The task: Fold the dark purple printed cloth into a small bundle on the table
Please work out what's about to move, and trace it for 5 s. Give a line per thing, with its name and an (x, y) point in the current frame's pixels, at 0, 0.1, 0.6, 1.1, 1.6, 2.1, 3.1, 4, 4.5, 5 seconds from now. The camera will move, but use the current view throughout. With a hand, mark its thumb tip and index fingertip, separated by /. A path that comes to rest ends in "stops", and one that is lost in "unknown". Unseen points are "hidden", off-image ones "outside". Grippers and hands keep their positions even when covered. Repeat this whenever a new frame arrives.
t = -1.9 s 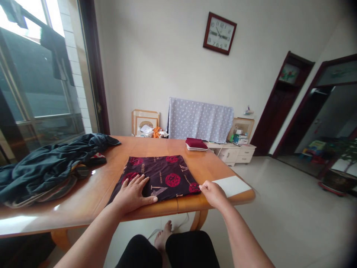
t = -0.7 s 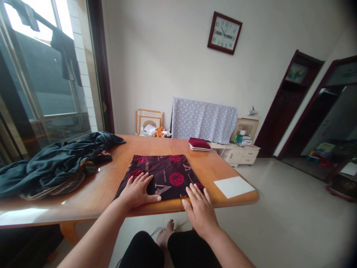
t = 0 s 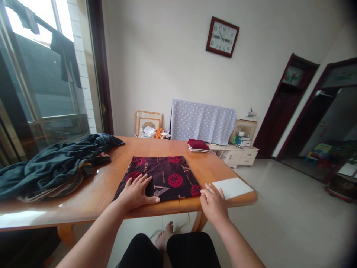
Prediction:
left hand: (156, 200)/(152, 178) (156, 200)/(152, 178) (156, 187)/(151, 176) (148, 179)/(142, 177) (148, 172)/(145, 167) (148, 164)/(145, 167) (149, 160)/(145, 159) (182, 162)/(180, 160) (193, 169)/(189, 164) (194, 169)/(189, 165)
right hand: (203, 195)/(199, 191) (198, 191)/(195, 186) (185, 183)/(184, 180) (176, 184)/(179, 176) (167, 169)/(171, 164) (168, 172)/(171, 167) (169, 171)/(171, 166) (200, 152)/(195, 152) (202, 153)/(198, 153) (197, 154)/(196, 155)

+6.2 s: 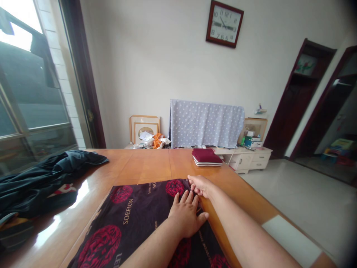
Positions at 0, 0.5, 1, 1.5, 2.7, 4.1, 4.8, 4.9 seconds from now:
left hand: (210, 213)/(200, 196) (210, 212)/(200, 198) (209, 212)/(200, 198) (209, 212)/(201, 198) (163, 179)/(166, 178) (149, 180)/(154, 184) (104, 184)/(119, 186) (101, 183)/(115, 184)
right hand: (188, 177)/(189, 184) (190, 175)/(190, 179) (187, 180)/(187, 181) (187, 180)/(187, 179) (181, 185)/(185, 177) unknown

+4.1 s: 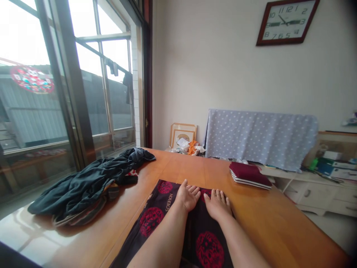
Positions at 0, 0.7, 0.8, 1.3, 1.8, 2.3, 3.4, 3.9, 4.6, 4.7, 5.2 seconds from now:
left hand: (186, 181)/(190, 186) (156, 174)/(164, 179) (154, 173)/(161, 177) (175, 184)/(176, 183) (179, 189)/(175, 184) (171, 200)/(164, 191) (171, 199)/(164, 189) (171, 199)/(164, 190) (167, 219)/(166, 202) (168, 237)/(168, 213) (169, 251)/(165, 220)

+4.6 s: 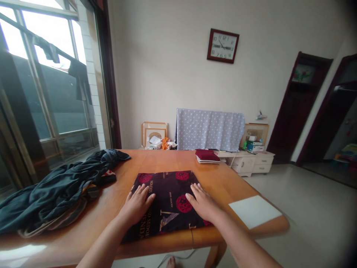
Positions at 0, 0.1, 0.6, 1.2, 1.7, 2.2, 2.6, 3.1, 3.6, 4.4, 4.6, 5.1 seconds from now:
dark purple printed cloth: (167, 199) (167, 199) (167, 199) (167, 199) (168, 199) (168, 198) (168, 196) (167, 196) (169, 195) (170, 202) (169, 199) (168, 191)
left hand: (154, 195)/(150, 186) (156, 205)/(152, 193) (158, 211)/(151, 198) (147, 216)/(142, 203) (137, 234)/(139, 227) (143, 232)/(140, 223) (142, 230)/(140, 223) (151, 227)/(143, 218) (128, 224)/(134, 214) (132, 215)/(133, 211) (137, 199)/(134, 200) (144, 177)/(142, 177)
right hand: (187, 193)/(191, 184) (188, 199)/(193, 187) (189, 207)/(195, 193) (195, 210)/(197, 196) (218, 224)/(211, 217) (214, 215)/(210, 214) (212, 207)/(209, 206) (209, 199)/(206, 198) (209, 207)/(205, 193) (214, 203)/(211, 198) (208, 193)/(204, 187) (197, 177)/(196, 176)

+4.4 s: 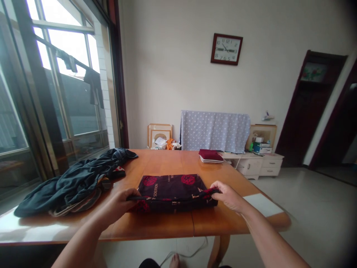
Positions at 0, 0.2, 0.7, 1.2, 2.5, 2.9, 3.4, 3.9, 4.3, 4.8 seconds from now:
dark purple printed cloth: (173, 194) (172, 191) (171, 185) (172, 186) (173, 187) (173, 187) stops
left hand: (140, 201)/(140, 199) (144, 189)/(142, 191) (150, 171)/(148, 172) (149, 174)/(148, 177) (166, 179)/(166, 176) (167, 185)/(165, 178) stops
right hand: (214, 196)/(211, 192) (209, 187)/(205, 182) (199, 174)/(198, 173) (198, 174)/(198, 175) (199, 172)/(199, 175) (202, 171)/(202, 172) (188, 175)/(190, 171) (188, 180)/(191, 174) (186, 177)/(190, 172) (171, 182)/(177, 176)

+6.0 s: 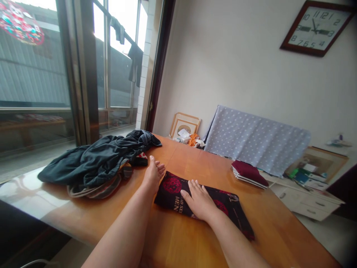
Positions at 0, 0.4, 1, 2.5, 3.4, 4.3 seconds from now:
dark purple printed cloth: (200, 203) (200, 203) (200, 203) (200, 203) (200, 203) (205, 196)
left hand: (151, 157)/(161, 162) (147, 158)/(157, 162) (147, 159)/(156, 162) (189, 190)/(186, 181) (190, 188)/(186, 179) (233, 193)/(231, 192)
right hand: (182, 192)/(189, 182) (174, 192)/(182, 182) (166, 188)/(173, 179) (217, 194)/(222, 188) (251, 190)/(251, 192) (251, 190)/(249, 191)

